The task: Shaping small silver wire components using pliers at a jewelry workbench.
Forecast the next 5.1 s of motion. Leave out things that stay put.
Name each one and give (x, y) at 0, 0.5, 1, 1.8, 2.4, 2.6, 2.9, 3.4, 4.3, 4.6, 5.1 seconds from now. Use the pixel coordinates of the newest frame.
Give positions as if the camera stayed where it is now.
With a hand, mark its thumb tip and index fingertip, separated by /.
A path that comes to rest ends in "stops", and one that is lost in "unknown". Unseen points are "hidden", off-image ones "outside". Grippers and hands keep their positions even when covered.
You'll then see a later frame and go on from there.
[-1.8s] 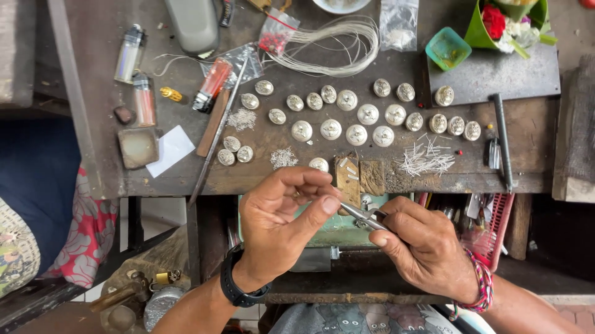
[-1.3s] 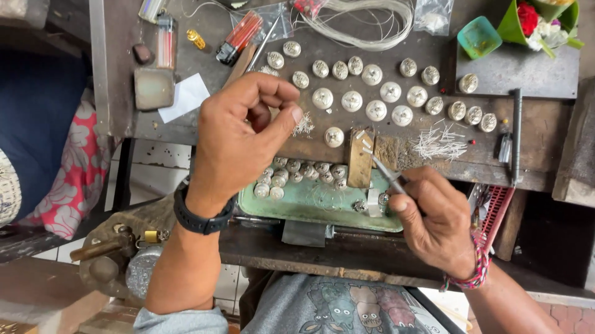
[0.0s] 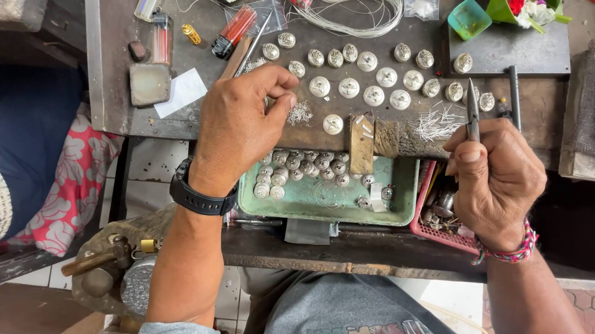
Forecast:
small steel pliers: (472, 116) (481, 115) (498, 120) (479, 126) (511, 114) (556, 110) (545, 99) (556, 111) hidden hidden hidden
left hand: (292, 93)/(294, 89) (301, 95)/(310, 97) (291, 68)/(296, 70) (291, 62)/(297, 60) (253, 45)/(266, 40) (292, 99)/(308, 89) (422, 174)/(389, 192) (439, 198)/(403, 207) (414, 189)/(394, 198) stops
right hand: (472, 145)/(453, 171) (479, 144)/(456, 170) (484, 133)/(457, 146) (463, 137)/(447, 145) (511, 122)/(494, 157) (525, 129)/(506, 138) (534, 127)/(512, 148) (530, 126)/(516, 143) (530, 162)/(505, 161) (519, 150)/(485, 161) (521, 158)/(489, 171)

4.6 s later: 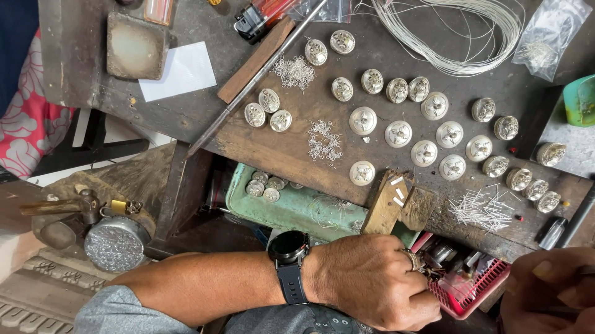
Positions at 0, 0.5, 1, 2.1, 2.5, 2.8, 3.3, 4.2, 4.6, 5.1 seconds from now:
small steel pliers: hidden hidden hidden hidden hidden hidden hidden (577, 261) (550, 241) (550, 234)
left hand: (435, 304)/(408, 300) (433, 302)/(406, 300) (433, 304)/(407, 300) (433, 300)/(407, 299) (433, 302)/(405, 298) (431, 300)/(405, 298) (431, 300)/(405, 299) (498, 331)/(444, 315) (502, 326)/(448, 310) (492, 326)/(448, 307)
right hand: (564, 286)/(520, 280) (558, 285)/(515, 284) (560, 287)/(513, 286) outside/(555, 289) outside/(544, 288) outside/(545, 286) outside/(556, 289) (593, 307)/outside (563, 279)/(591, 313) (555, 268)/(591, 302)

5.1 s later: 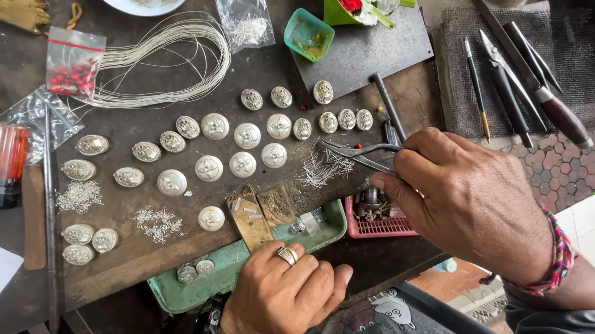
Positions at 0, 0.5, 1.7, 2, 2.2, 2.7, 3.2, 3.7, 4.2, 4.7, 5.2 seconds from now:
small steel pliers: (355, 155) (348, 155) (346, 148) (347, 143) (348, 154) (297, 226) (290, 233) (300, 231) (276, 277) stops
small silver wire piece: hidden hidden hidden (308, 139) (303, 148) (255, 214) (245, 238) (237, 257) (229, 277) (232, 279) (231, 284)
left hand: (352, 271)/(320, 280) (351, 268)/(317, 282) (348, 268)/(311, 286) (348, 281)/(309, 298) (321, 302)/(302, 308) (241, 281)/(224, 242) (235, 262)/(241, 239) (211, 275)/(217, 258) (201, 297)/(212, 283) (209, 301)/(215, 290) (203, 308)/(210, 294)
right hand: (374, 179)/(417, 184) (369, 178)/(404, 182) (373, 170)/(412, 156) (383, 165)/(418, 160) (384, 187)/(401, 180) (326, 257)/(337, 238) (315, 261)/(326, 235) (319, 265)/(322, 257) (297, 292)/(323, 295) (298, 289)/(325, 294) (291, 305)/(315, 292)

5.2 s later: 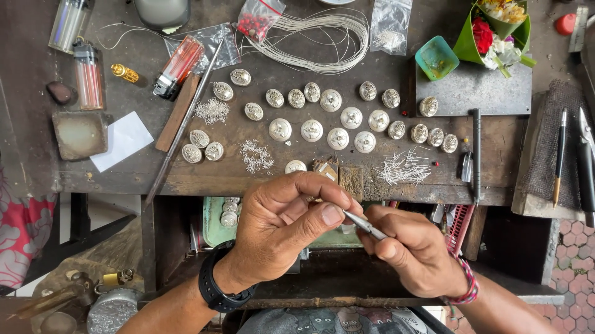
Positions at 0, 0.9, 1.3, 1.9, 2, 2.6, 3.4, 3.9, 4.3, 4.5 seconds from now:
right hand: (384, 247)/(388, 255) (391, 239)/(389, 262) (392, 239)/(400, 260) (375, 241)/(379, 237) (371, 238)/(377, 227) (389, 242)/(386, 263) (375, 236)/(383, 222) (369, 231)/(387, 221) (385, 240)/(375, 240) (393, 241)/(393, 242)

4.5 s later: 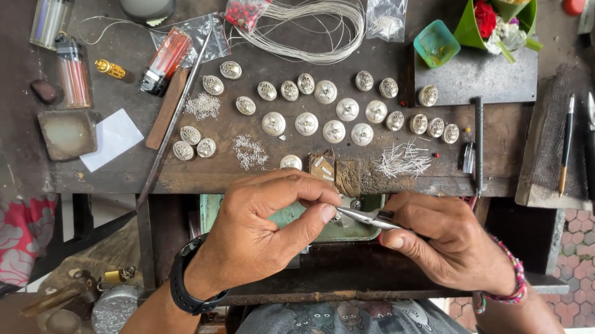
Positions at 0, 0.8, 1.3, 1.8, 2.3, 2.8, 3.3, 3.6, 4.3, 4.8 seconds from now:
small steel pliers: (370, 219) (383, 221) (372, 221) (369, 219) (367, 222) (368, 222) (365, 218) (363, 219) (352, 221) (361, 228)
left hand: (331, 205)/(336, 204) (343, 214)/(357, 203) (345, 212)/(352, 202) (342, 213)/(348, 200) (335, 204)/(350, 202) (335, 204)/(349, 202) (331, 202)/(344, 199) (321, 195)/(332, 196) (321, 196)/(334, 200) (323, 208)/(334, 195)
right hand: (389, 239)/(389, 240) (409, 238)/(409, 246) (395, 240)/(400, 246) (389, 239)/(394, 246) (387, 242)/(393, 247) (388, 242)/(399, 249) (384, 239)/(392, 242) (382, 242)/(375, 244) (377, 241)/(376, 263) (390, 241)/(403, 263)

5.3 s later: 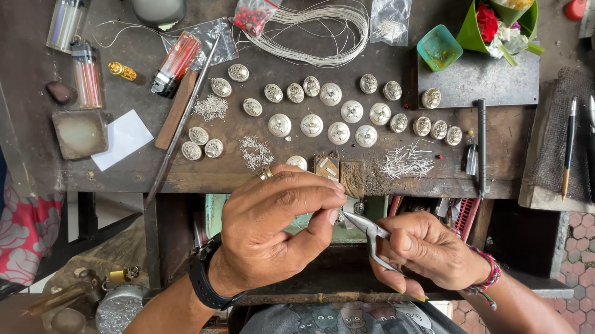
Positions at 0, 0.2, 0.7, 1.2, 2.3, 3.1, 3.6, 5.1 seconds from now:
small steel pliers: (369, 228) (368, 229) (366, 229) (357, 231) (354, 225) (411, 216) (375, 207) (363, 213)
small silver wire piece: (342, 211) (341, 211) (340, 211) (335, 211) (331, 208) (377, 228) hidden (337, 195)
left hand: (331, 200)/(340, 199) (332, 200)/(339, 201) (332, 200)/(335, 202) (325, 203)/(328, 202) (322, 203)/(331, 204) (364, 223)/(368, 228) (350, 209)/(354, 206) (333, 199)/(336, 198)
right hand: (397, 239)/(406, 265) (395, 241)/(406, 267) (392, 243)/(408, 266) (379, 251)/(388, 269) (376, 243)/(374, 267) (378, 238)/(414, 239) (394, 230)/(392, 224) (381, 230)/(377, 234)

